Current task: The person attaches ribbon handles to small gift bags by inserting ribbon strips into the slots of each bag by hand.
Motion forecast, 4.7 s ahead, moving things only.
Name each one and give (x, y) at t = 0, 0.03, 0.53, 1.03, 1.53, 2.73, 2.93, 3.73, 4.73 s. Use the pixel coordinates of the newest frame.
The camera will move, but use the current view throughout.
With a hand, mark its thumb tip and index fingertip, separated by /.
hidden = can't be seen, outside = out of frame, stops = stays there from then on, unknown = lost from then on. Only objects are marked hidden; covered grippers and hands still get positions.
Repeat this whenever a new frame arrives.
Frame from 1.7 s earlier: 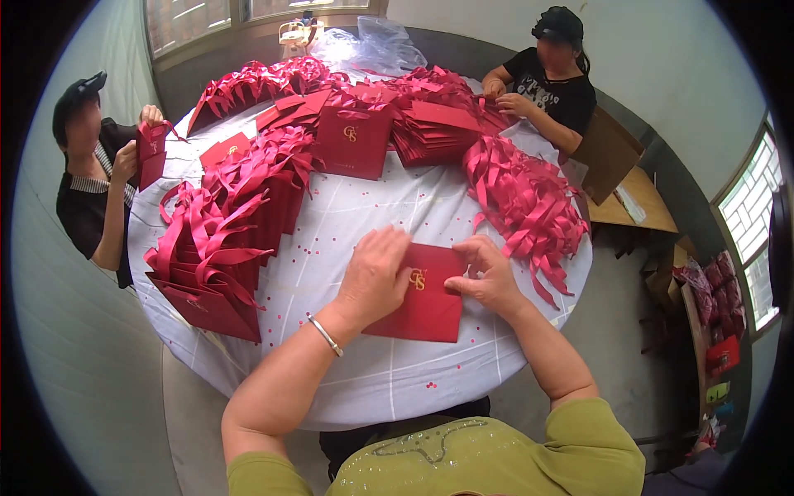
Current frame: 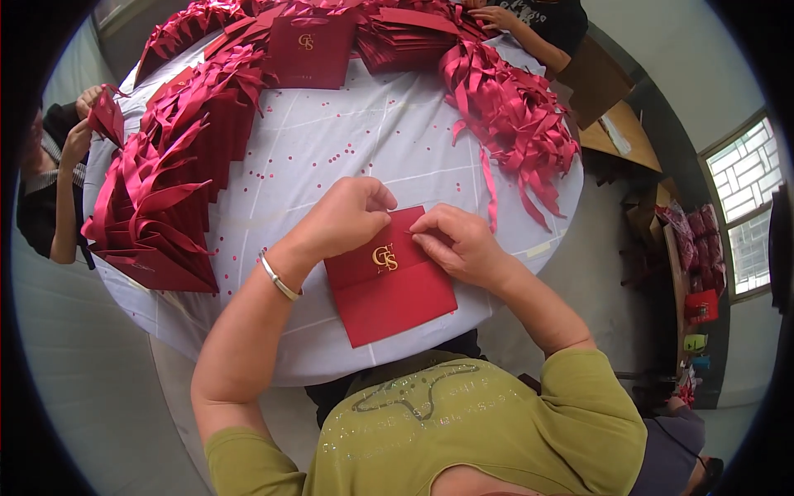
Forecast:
red paper gift bag: (390, 275) (389, 276) (387, 282) (387, 286) (388, 285) (401, 292) (405, 303) stops
pink satin ribbon: (493, 211) (492, 211) (489, 203) (489, 205) (488, 204) (465, 247) (464, 253) (449, 241) (471, 227)
left hand: (384, 217)/(386, 208) (382, 217)/(385, 209) (385, 233)/(394, 227) (385, 231)/(393, 228) (388, 230)/(396, 228) (407, 240)/(411, 228) (410, 249)/(414, 229) (407, 248)/(407, 229) (408, 245)/(410, 238)
right hand: (418, 240)/(419, 230) (418, 240)/(419, 230) (424, 232)/(422, 225) (421, 234)/(423, 225) (422, 237)/(419, 231) (417, 226)/(408, 224) (413, 238)/(399, 235) (432, 176)/(432, 165) (576, 276)/(534, 187)

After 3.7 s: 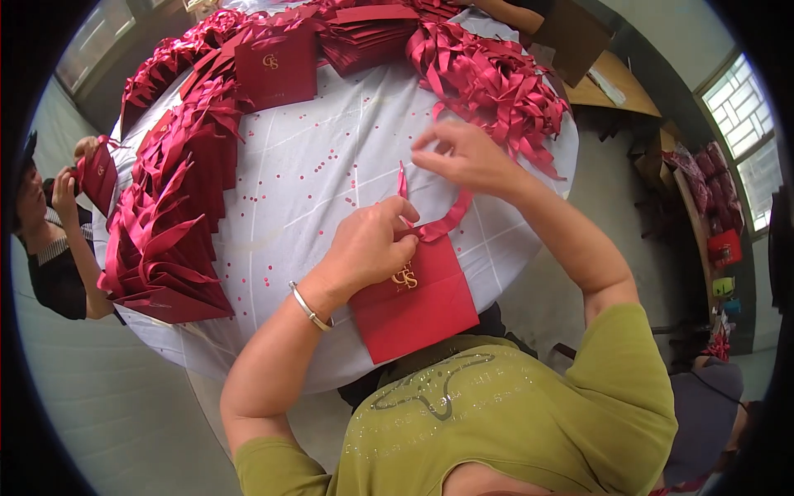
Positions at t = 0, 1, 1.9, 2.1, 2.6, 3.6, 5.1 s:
red paper gift bag: (411, 294) (411, 291) (417, 284) (424, 276) (437, 270) (436, 272) (444, 270)
pink satin ribbon: (447, 224) (461, 208) (407, 209) (411, 203) (418, 196) (411, 200) (450, 226)
left hand: (406, 239)/(403, 220) (407, 236)/(409, 229) (396, 226)/(398, 208) (385, 225)/(388, 213) (377, 234)/(389, 220) (386, 234)/(392, 233) (400, 234)/(402, 235)
right hand: (417, 164)/(417, 153) (573, 240)/(508, 156) (422, 218)/(417, 211) (428, 210)/(426, 204) (441, 207)/(436, 197) (415, 239)/(410, 233) (427, 199)/(395, 164)

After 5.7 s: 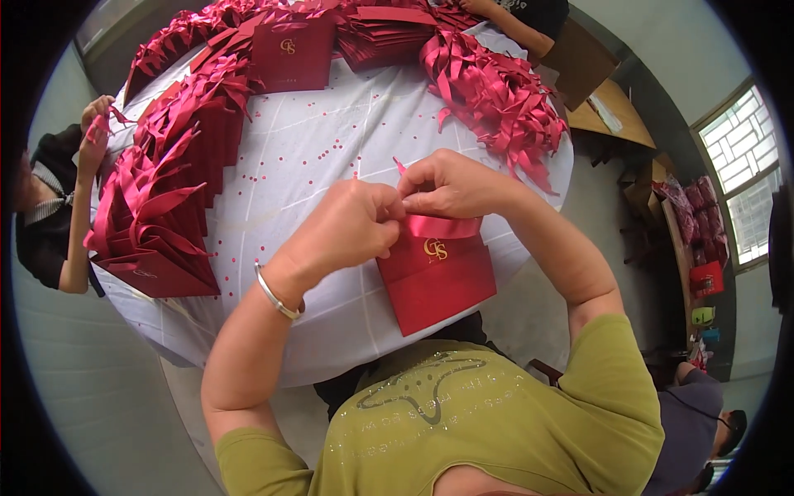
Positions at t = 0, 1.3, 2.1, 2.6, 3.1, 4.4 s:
red paper gift bag: (435, 268) (443, 284) (448, 285) stops
pink satin ribbon: (444, 227) (453, 264) (453, 242) (433, 244) (430, 243) (427, 241)
left hand: (390, 225)/(396, 226) (405, 248)/(409, 243) (405, 250)/(405, 248) (403, 254)/(399, 238) stops
right hand: (406, 206)/(402, 205) (409, 237)/(409, 237) (401, 204)/(406, 212) (409, 171)/(420, 183) (412, 176)/(423, 175) (398, 157)/(402, 149)

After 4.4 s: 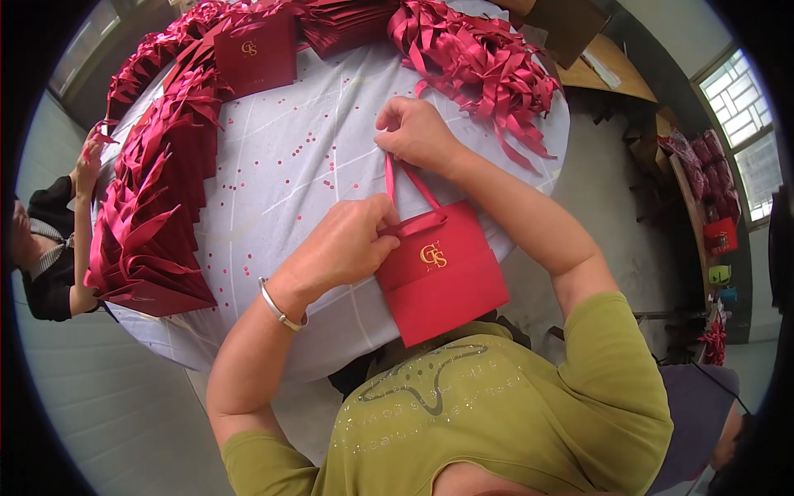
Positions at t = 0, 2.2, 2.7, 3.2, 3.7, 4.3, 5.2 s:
red paper gift bag: (440, 273) (396, 163) (390, 214) (390, 214) (390, 214) (390, 214) (382, 219)
pink satin ribbon: (419, 222) (351, 109) (375, 134) stops
pink satin ribbon: hidden hidden hidden (496, 152) (435, 164) (467, 172) (485, 187)
left hand: (391, 242)/(388, 227) (336, 173)/(337, 180) (316, 175)/(309, 175) (330, 172)/(326, 165) (393, 241)/(407, 232) (388, 210)/(390, 184) (382, 171)/(383, 171)
right hand: (376, 140)/(380, 131) (435, 200)/(415, 184) (469, 198)/(479, 176) (500, 183)/(506, 173) (403, 251)/(402, 237) (466, 198)/(481, 182) (409, 229)/(409, 218)

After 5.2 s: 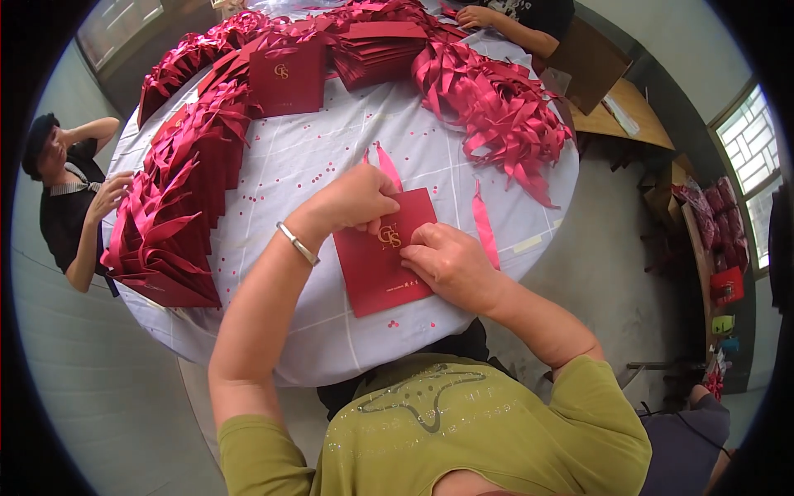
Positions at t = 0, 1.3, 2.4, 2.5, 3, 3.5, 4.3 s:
red paper gift bag: (386, 252) (401, 255) (401, 255) (401, 255) (404, 254) (405, 254) (406, 268)
pink satin ribbon: (388, 170) (392, 171) (392, 171) (392, 171) (393, 170) (395, 169) (404, 171)
pink satin ribbon: (485, 232) (481, 271) (465, 256) (463, 257) (479, 201) (476, 262) (487, 263)
left hand: (392, 207)/(393, 206) (401, 205)/(403, 205) (402, 204)/(403, 206) (401, 204)/(402, 206) (401, 201)/(405, 204) (409, 202)/(404, 206) (424, 219)/(413, 209)
right hand: (409, 264)/(410, 254) (426, 213)/(421, 208) (423, 205)/(424, 200) (420, 205)/(422, 201) (420, 208)/(420, 204) (418, 188)/(415, 184) (424, 218)/(418, 216)

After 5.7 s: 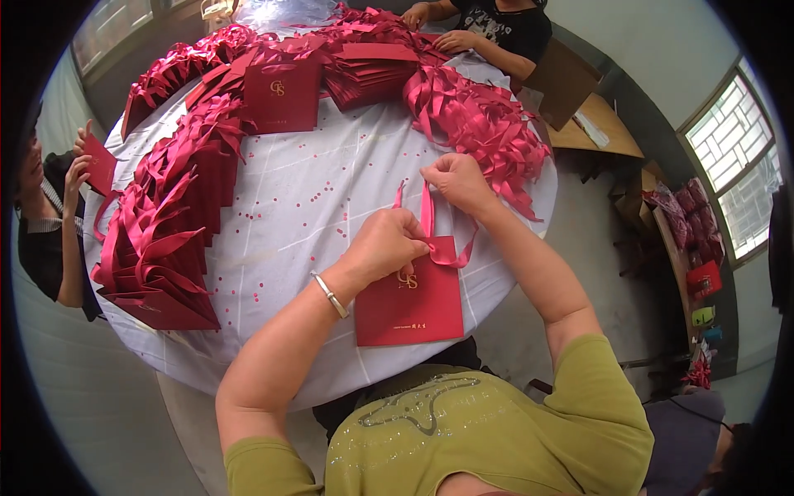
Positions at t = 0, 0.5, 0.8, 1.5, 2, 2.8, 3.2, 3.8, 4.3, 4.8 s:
pink satin ribbon: (399, 197) (400, 198) (399, 198) (400, 197) (396, 192) (377, 219) stops
pink satin ribbon: (452, 259) (449, 257) (445, 256) (465, 234) (415, 240) (409, 239) (392, 242) (406, 219) (406, 218) (407, 212)
left hand: (426, 247)/(419, 242) (426, 247)/(419, 243) (424, 247)/(418, 244) (424, 243)/(418, 245) (411, 230)/(410, 234) (358, 253)/(365, 242) (362, 253)/(370, 244) (361, 254)/(369, 249) (360, 255)/(369, 250) (362, 256)/(368, 256)
right hand: (421, 173)/(428, 181) (428, 169)/(435, 173) (468, 256)/(466, 233) (485, 235)/(494, 224) (427, 250)/(425, 247) (420, 252)/(421, 244) (404, 252)/(400, 241) (394, 257)/(392, 248) (387, 260)/(386, 254) (379, 258)/(381, 252)

